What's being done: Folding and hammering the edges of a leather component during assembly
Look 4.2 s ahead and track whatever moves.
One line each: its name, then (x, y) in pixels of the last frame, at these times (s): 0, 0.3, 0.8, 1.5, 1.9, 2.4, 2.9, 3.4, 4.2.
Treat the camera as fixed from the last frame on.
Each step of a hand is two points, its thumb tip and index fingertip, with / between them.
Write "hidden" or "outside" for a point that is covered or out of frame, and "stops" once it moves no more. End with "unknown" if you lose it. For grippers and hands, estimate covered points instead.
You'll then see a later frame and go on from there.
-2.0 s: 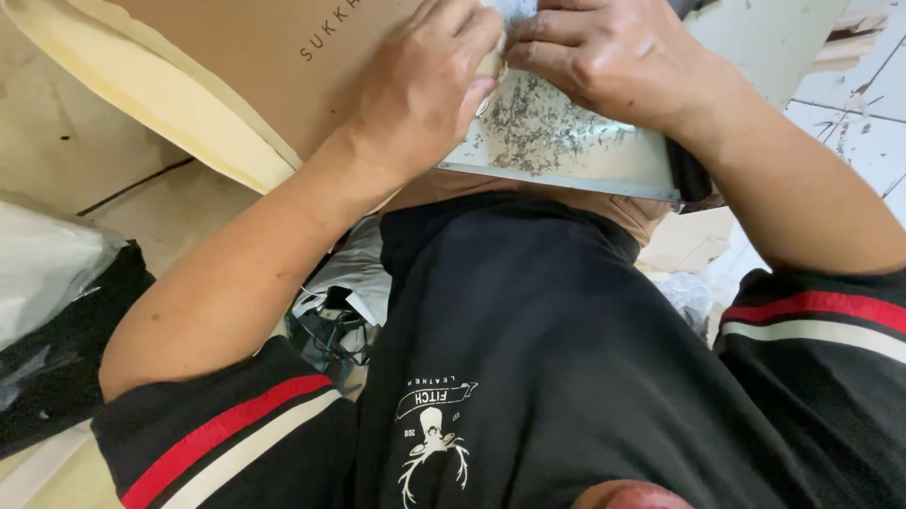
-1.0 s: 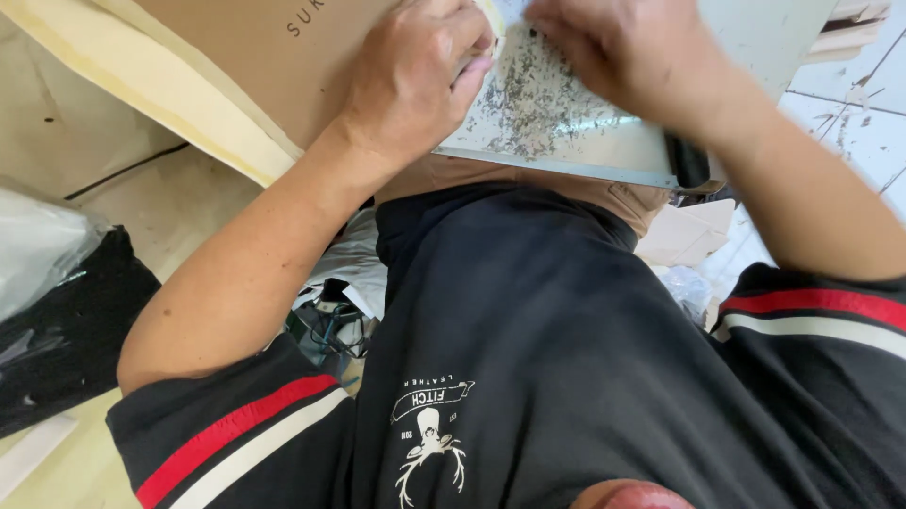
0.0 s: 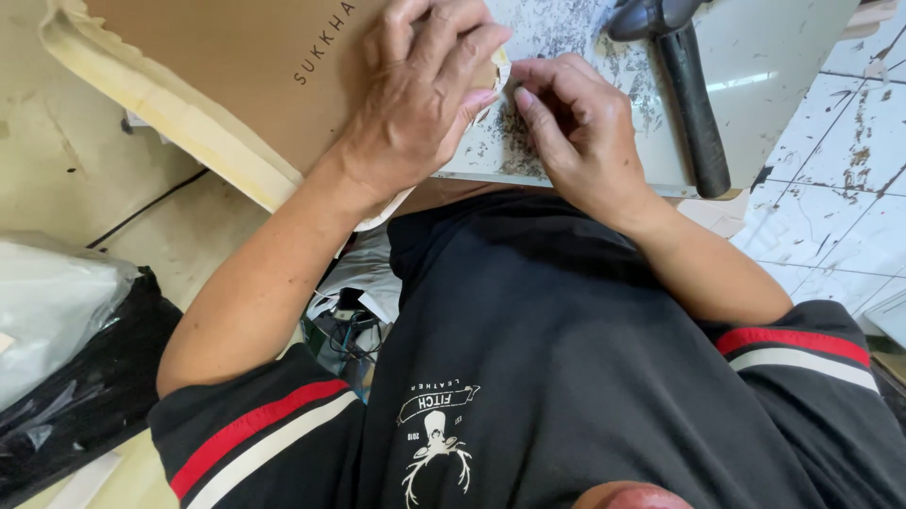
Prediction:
tan and cream leather bag: (300, 88) (303, 83) (298, 90) (284, 78) (288, 68) (290, 58) (301, 24) (317, 37) (312, 37)
left hand: (492, 96)/(504, 33) (495, 98)/(498, 46) (498, 95)/(501, 38) (513, 102)/(473, 93) (493, 85)/(480, 96) (493, 75)/(483, 96) (533, 45)/(526, 53) (524, 60)/(527, 18) (554, 70)/(533, 78)
right hand: (521, 92)/(510, 73) (504, 74)/(510, 80) (493, 71)/(519, 97) (499, 97)/(481, 86) (498, 107)/(486, 111) (495, 103)/(458, 93) (590, 118)/(570, 76) (586, 115)/(548, 66) (543, 110)/(561, 107)

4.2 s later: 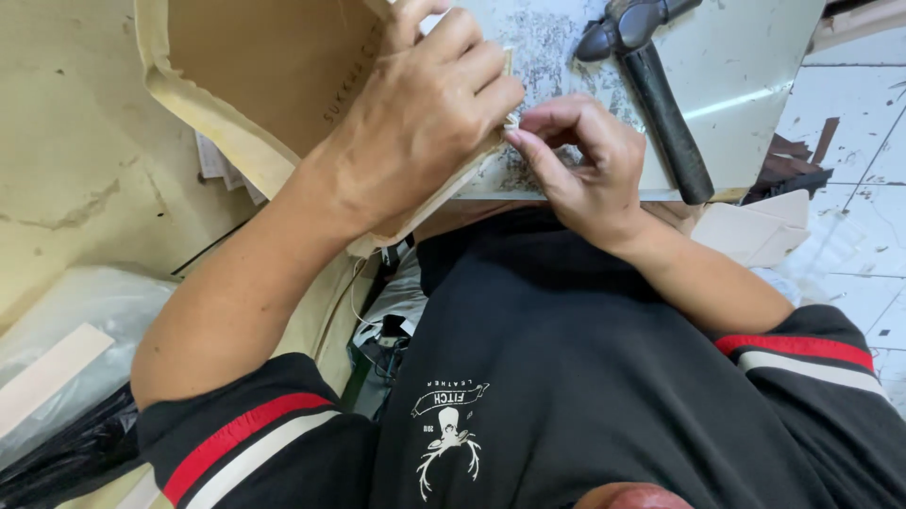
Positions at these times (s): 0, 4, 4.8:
black-handled hammer: (654, 96) (569, 93) (626, 54)
right hand: (511, 129)/(527, 125) (583, 122)/(587, 68) (633, 78)/(641, 22)

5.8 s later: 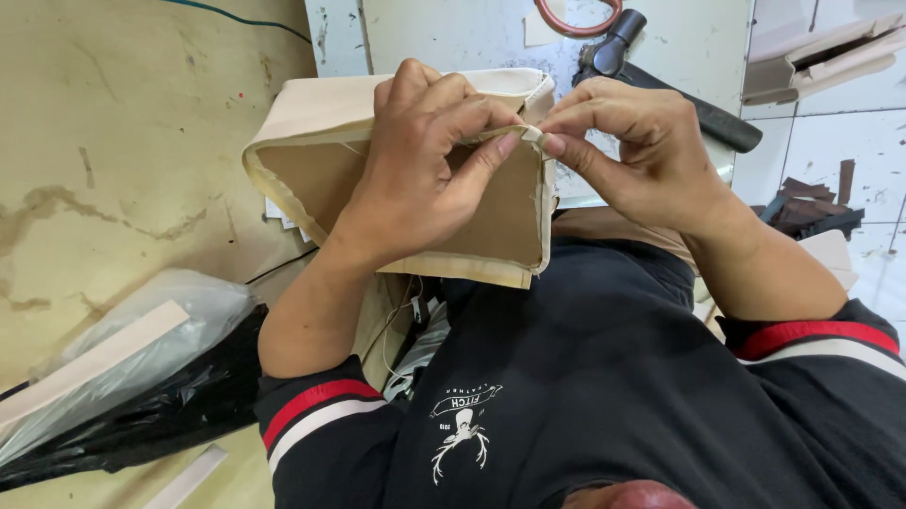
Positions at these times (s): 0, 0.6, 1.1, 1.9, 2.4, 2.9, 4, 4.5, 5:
tan and cream leather bag: (396, 173) (399, 162) (407, 161) (408, 156) (250, 135) (365, 142) (323, 178) (329, 164) (334, 151)
left hand: (518, 138)/(517, 126) (519, 129)/(518, 127) (528, 139)/(527, 132) (531, 129)/(531, 129) (387, 164)/(383, 154) (485, 90)/(485, 93) (364, 185)/(367, 184) (403, 176)/(282, 157) (334, 178)/(310, 177)
right hand: (541, 142)/(540, 143) (546, 129)/(548, 135) (550, 141)/(553, 145) (570, 136)/(564, 140) (427, 178)/(410, 158) (507, 144)/(509, 100) (424, 154)/(402, 130) unknown

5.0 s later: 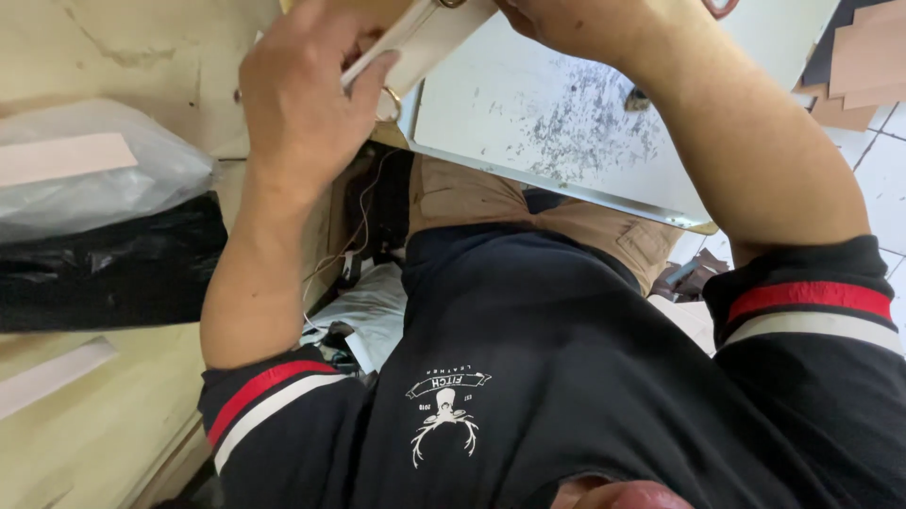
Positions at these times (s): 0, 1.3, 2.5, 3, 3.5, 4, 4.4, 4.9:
tan and cream leather bag: (403, 28) (475, 253) (480, 214) (481, 215) (480, 208) (474, 218) stops
black-handled hammer: (638, 99) (638, 99) (638, 99) (638, 99) (638, 99) (604, 110) (580, 118) (562, 113)
left hand: (398, 59)/(374, 43) (499, 173)/(468, 149) (496, 183)/(521, 150) (518, 181)/(526, 130) (515, 173)/(529, 139) (516, 182)/(523, 146) (509, 167)/(520, 150) (506, 163)/(516, 150)
right hand: (508, 13)/(463, 12) (535, 202)/(539, 171) (536, 168)/(531, 135) (540, 167)/(538, 140) (546, 167)/(534, 148) unknown

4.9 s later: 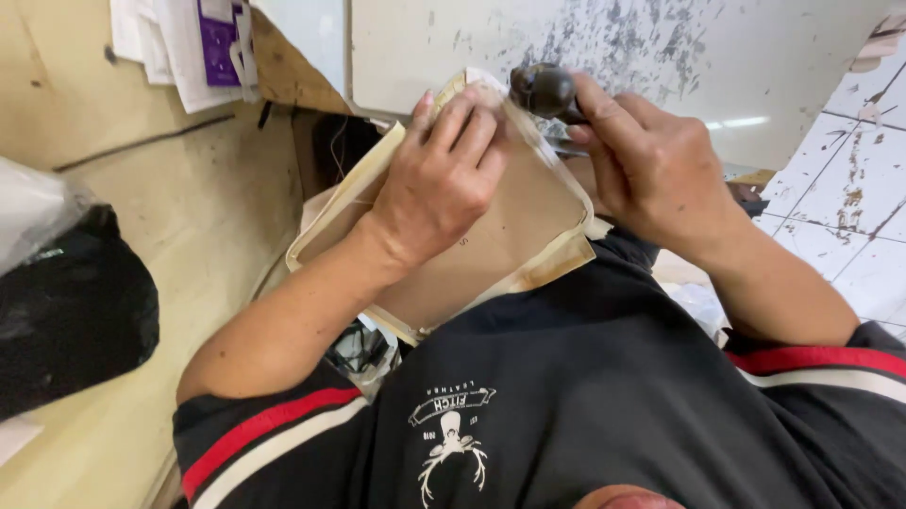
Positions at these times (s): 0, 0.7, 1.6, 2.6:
black-handled hammer: (563, 99) (565, 65) (583, 98) (543, 99)
left hand: (486, 137)/(498, 115) (489, 144)/(493, 130) (499, 138)/(496, 125) (513, 152)/(503, 129)
right hand: (588, 127)/(578, 75) (560, 114)/(554, 50) (588, 142)/(585, 104) (565, 145)/(561, 92)

